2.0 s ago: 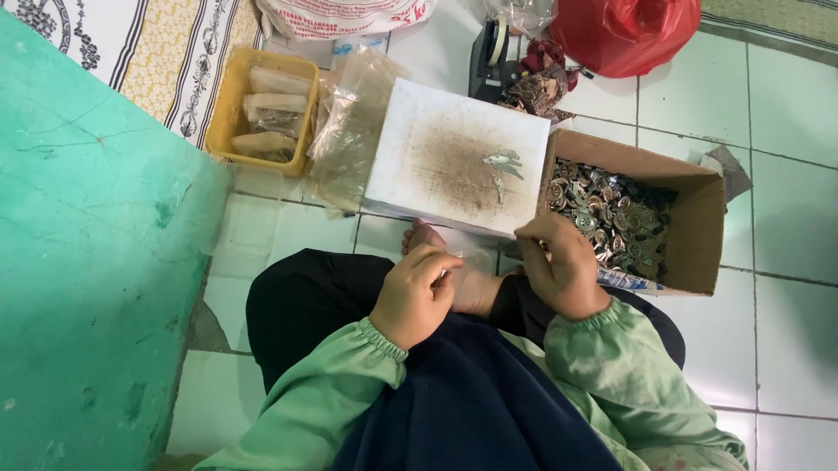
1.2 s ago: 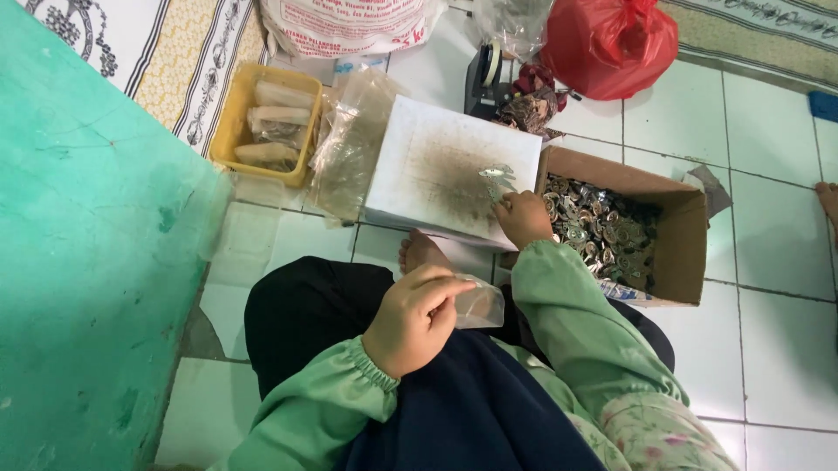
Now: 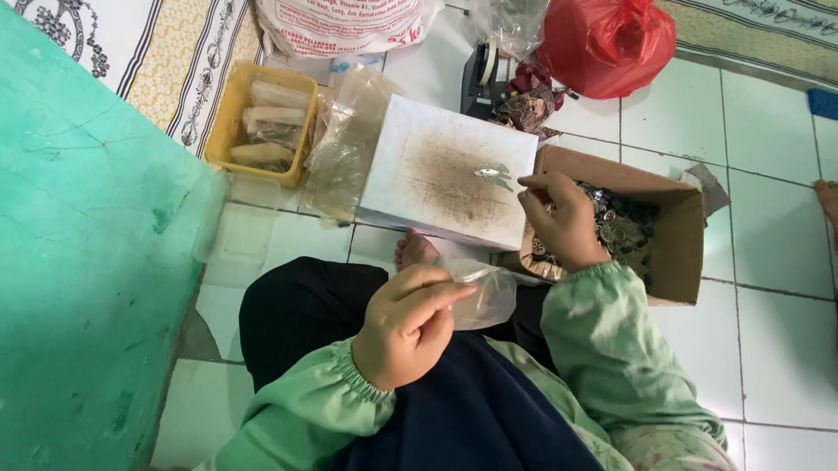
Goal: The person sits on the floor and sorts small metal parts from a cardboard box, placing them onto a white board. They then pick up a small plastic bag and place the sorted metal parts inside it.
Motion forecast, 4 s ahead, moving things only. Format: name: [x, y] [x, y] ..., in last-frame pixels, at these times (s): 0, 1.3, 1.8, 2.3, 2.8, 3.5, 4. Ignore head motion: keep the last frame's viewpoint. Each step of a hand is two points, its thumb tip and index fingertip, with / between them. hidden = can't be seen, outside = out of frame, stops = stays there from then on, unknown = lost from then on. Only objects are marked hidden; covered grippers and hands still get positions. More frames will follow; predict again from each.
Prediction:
small clear plastic bag: [482, 296] [469, 281] [486, 257] [510, 239] [499, 212] [472, 244] [472, 251]
flat silver metal part: [488, 171] [488, 171] [488, 171] [488, 171] [488, 171] [479, 218] hidden
left hand: [443, 295]/[472, 287] [437, 275]/[457, 264] [451, 248]/[478, 235] [469, 232]/[499, 222] [466, 219]/[491, 226] [437, 235]/[461, 227] [436, 238]/[453, 223]
right hand: [524, 193]/[520, 180] [512, 263]/[499, 261] [548, 209]/[528, 208] [502, 193]/[505, 177] [497, 230]/[495, 236] [483, 247]/[478, 236] [519, 244]/[498, 247]

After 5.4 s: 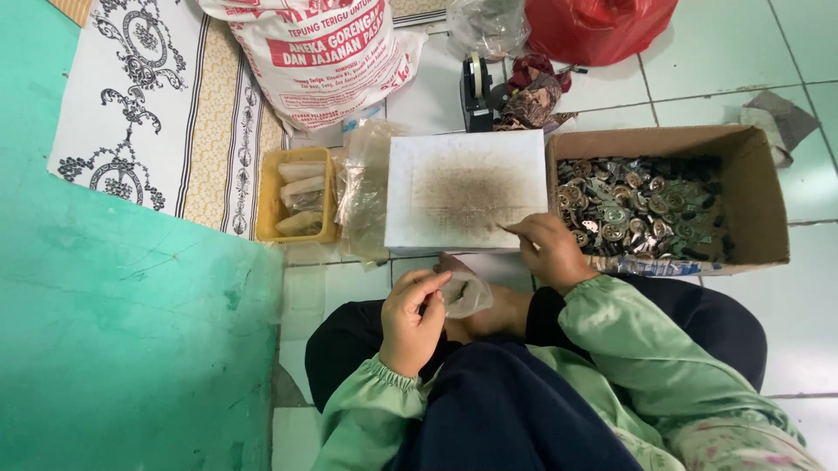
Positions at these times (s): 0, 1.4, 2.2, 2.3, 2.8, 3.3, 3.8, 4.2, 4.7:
small clear plastic bag: [465, 292] [499, 322] [502, 216] [504, 214] [495, 223] [494, 223] [487, 218] [492, 209] [494, 212]
left hand: [434, 292]/[448, 271] [470, 297]/[467, 302] [491, 285]/[495, 277] [496, 294]/[497, 278] [483, 210]/[494, 184] [489, 225]/[489, 193] [484, 235]/[483, 203] [467, 262]/[481, 243] [464, 271]/[477, 247]
right hand: [522, 230]/[510, 228] [528, 304]/[540, 307] [520, 285]/[529, 267] [523, 277]/[529, 258] [490, 215]/[493, 189] [492, 221]/[492, 191] [489, 221]/[487, 191] [509, 229]/[509, 216] [512, 251]/[516, 248]

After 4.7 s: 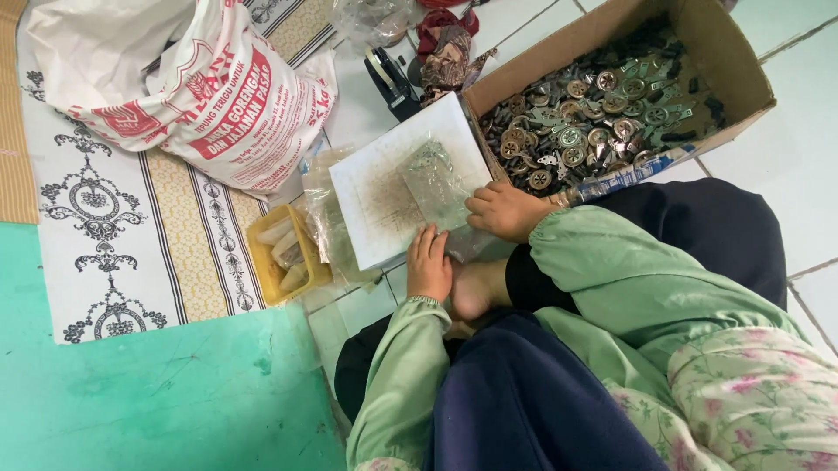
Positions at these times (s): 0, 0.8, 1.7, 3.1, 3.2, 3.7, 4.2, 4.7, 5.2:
left hand: [445, 259]/[445, 232] [436, 234]/[433, 239] [462, 239]/[460, 218] [447, 241]/[445, 238] [448, 242]/[444, 235] [446, 235]/[445, 225] [439, 234]/[437, 228] [445, 240]/[444, 229] [429, 228]/[425, 218]
right hand: [474, 223]/[476, 218] [471, 212]/[477, 215] [470, 201]/[478, 195] [468, 218]/[474, 218] [465, 213]/[470, 211] [465, 206]/[470, 200] [464, 213]/[466, 210] [459, 212]/[472, 210] [456, 208]/[461, 204]

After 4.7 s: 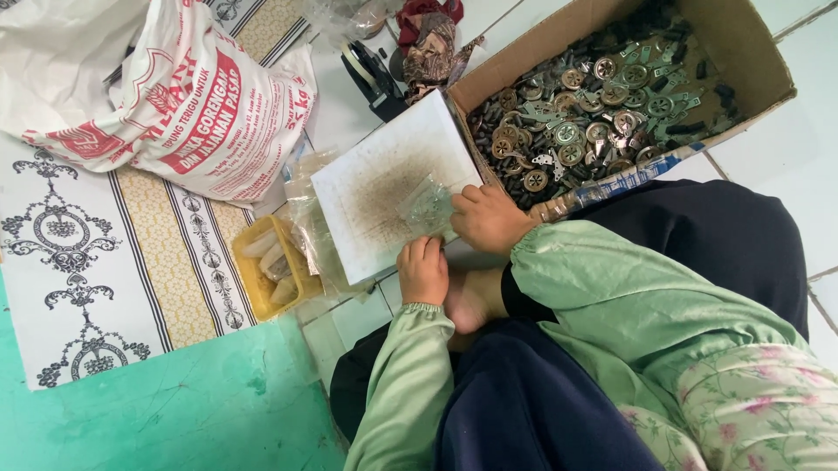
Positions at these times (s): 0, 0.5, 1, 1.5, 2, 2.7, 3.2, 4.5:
small clear plastic bag: [429, 211] [428, 216] [422, 216] [427, 212] [431, 211] [418, 199] [425, 205] [410, 216]
left hand: [441, 252]/[439, 241] [422, 242]/[418, 231] [454, 263]/[440, 234] [456, 267]/[447, 233] [453, 262]/[448, 233] [445, 252]/[433, 221] [415, 258]/[393, 236] [413, 263]/[411, 255]
right hand: [453, 225]/[468, 222] [450, 220]/[456, 215] [443, 238]/[441, 225] [464, 275]/[436, 224] [470, 269]/[443, 223] [473, 238]/[425, 212] [477, 240]/[435, 214] [482, 247]/[437, 215]

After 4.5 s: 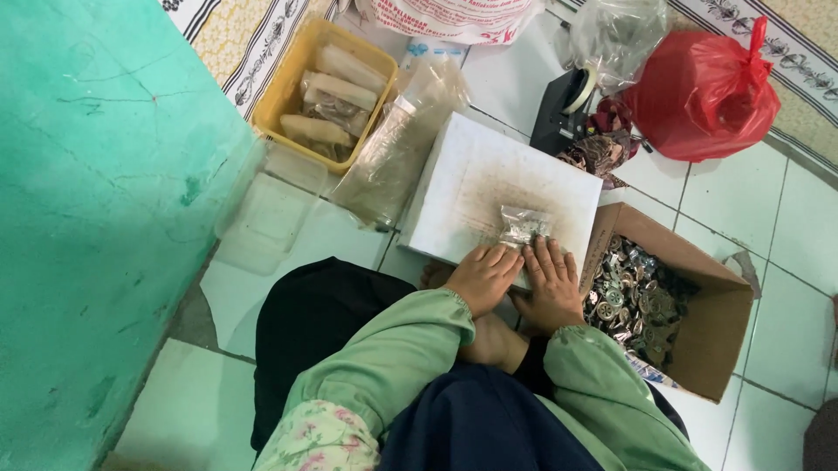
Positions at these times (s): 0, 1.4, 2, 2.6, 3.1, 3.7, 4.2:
left hand: [513, 271]/[518, 263] [496, 282]/[523, 260] [508, 271]/[528, 254] [506, 246]/[515, 242] [502, 254]/[515, 241] [506, 243]/[512, 243] [503, 256]/[509, 248]
right hand: [514, 296]/[526, 246] [610, 291]/[619, 274] [620, 230]/[624, 222] [574, 116]/[572, 124] [575, 134]/[575, 134] [556, 143]/[559, 151] [572, 143]/[570, 147]

